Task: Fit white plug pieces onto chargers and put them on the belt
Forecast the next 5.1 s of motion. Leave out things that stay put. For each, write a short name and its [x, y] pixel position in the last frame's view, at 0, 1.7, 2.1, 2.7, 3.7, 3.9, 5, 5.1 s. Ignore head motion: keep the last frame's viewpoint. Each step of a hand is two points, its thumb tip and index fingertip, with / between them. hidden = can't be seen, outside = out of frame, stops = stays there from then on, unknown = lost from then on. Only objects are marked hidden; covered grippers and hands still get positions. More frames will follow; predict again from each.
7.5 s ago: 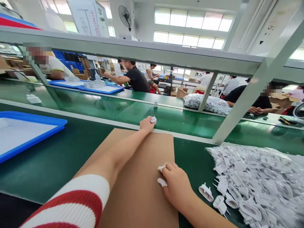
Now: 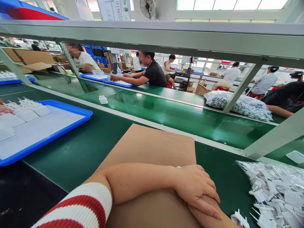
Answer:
left hand: [218, 222]/[217, 205] [219, 222]/[218, 205] [219, 222]/[218, 205] [208, 165]/[208, 169] [201, 155]/[200, 161] stops

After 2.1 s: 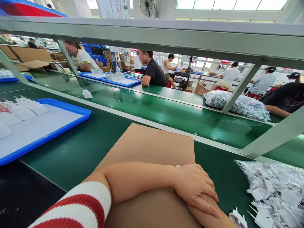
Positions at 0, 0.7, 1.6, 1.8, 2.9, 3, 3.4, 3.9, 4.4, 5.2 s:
white charger body: hidden hidden [208, 134] [208, 134] [208, 134] [208, 134] [208, 134] [208, 134] [208, 134] [187, 171]
white plug piece: hidden hidden hidden hidden hidden hidden hidden [187, 177] [190, 170] [194, 169]
left hand: [217, 221]/[216, 203] [208, 164]/[207, 168] [200, 155]/[199, 160] [200, 155]/[199, 160] [199, 157]/[199, 159] [199, 157]/[199, 159] [199, 152]/[200, 155] [187, 139]/[188, 139] [198, 134]/[195, 120] [192, 183]/[186, 162]

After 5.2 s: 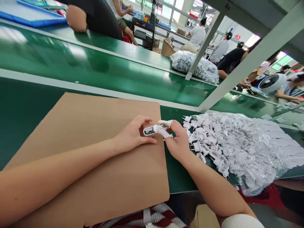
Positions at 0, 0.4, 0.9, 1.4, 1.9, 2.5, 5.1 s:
white charger body: [149, 131] [141, 131] [138, 129] [138, 130] [145, 133] [147, 110] [24, 58]
white plug piece: [158, 129] [147, 129] [145, 129] [145, 130] [151, 131] [147, 106] [8, 44]
left hand: [157, 140]/[152, 125] [155, 137]/[152, 136] [154, 135]/[152, 137] [154, 135]/[151, 137] [156, 138]/[152, 137] [153, 114]/[151, 110] unknown
right hand: [161, 130]/[158, 126] [158, 132]/[152, 127] [156, 132]/[150, 129] [160, 135]/[155, 135] [159, 137]/[156, 135] [188, 140]/[176, 133] unknown

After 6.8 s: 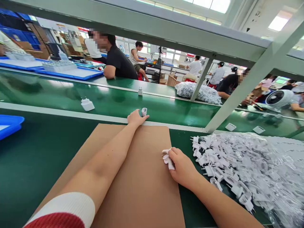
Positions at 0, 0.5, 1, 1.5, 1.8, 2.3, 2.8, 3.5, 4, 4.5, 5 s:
white charger body: [144, 112] [163, 132] [164, 156] [160, 155] [159, 155] [157, 155] [157, 156] [154, 156] [164, 151] [165, 123] [144, 113]
white plug piece: [167, 158] [181, 151] [168, 148] [161, 149] [157, 151] [158, 153] [158, 154] [154, 155] [166, 148] [166, 119] [145, 109]
left hand: [148, 115]/[142, 111] [158, 131]/[157, 129] [165, 163]/[166, 156] [165, 161]/[166, 157] [165, 161]/[166, 157] [165, 161]/[166, 158] [165, 160]/[166, 157] [157, 148]/[162, 154] [163, 156]/[160, 150] [162, 125]/[158, 121] [145, 112]/[141, 110]
right hand: [173, 165]/[167, 161] [174, 153]/[171, 144] [171, 150]/[172, 142] [172, 155]/[168, 146] [170, 155]/[164, 150] [170, 157]/[163, 157] [168, 159]/[165, 148] [165, 161]/[160, 153] [172, 152]/[172, 140] [197, 151]/[190, 142] [189, 147]/[182, 144]

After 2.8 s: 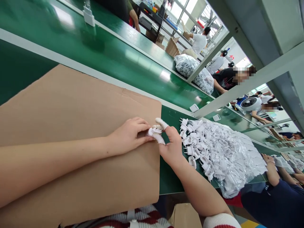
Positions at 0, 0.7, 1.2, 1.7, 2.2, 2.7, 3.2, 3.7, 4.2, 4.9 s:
white charger body: [151, 132] [147, 132] [159, 128] [166, 94] [136, 73] stops
white plug piece: [155, 131] [149, 131] [164, 125] [173, 88] [138, 67] stops
white charger body: [194, 108] [194, 108] [194, 108] [194, 108] [194, 108] [194, 108] [179, 97] [163, 136] [154, 134] [148, 134]
white plug piece: hidden hidden hidden hidden [175, 125] [146, 156] [156, 136] [164, 129] [169, 126] [153, 132]
left hand: [154, 136]/[155, 133] [148, 122]/[151, 129] [152, 132]/[149, 124] [156, 97]/[151, 90] [134, 74]/[129, 70] [163, 98]/[165, 90] [168, 99]/[166, 90] [160, 142]/[154, 126] [157, 140]/[153, 137] [156, 138]/[151, 138]
right hand: [157, 135]/[156, 124] [154, 137]/[150, 128] [163, 129]/[165, 116] [185, 132]/[179, 123] [179, 127]/[173, 123] [154, 159]/[148, 157] [158, 142]/[156, 140] [164, 133]/[162, 127] [168, 130]/[171, 121] [161, 134]/[154, 129]

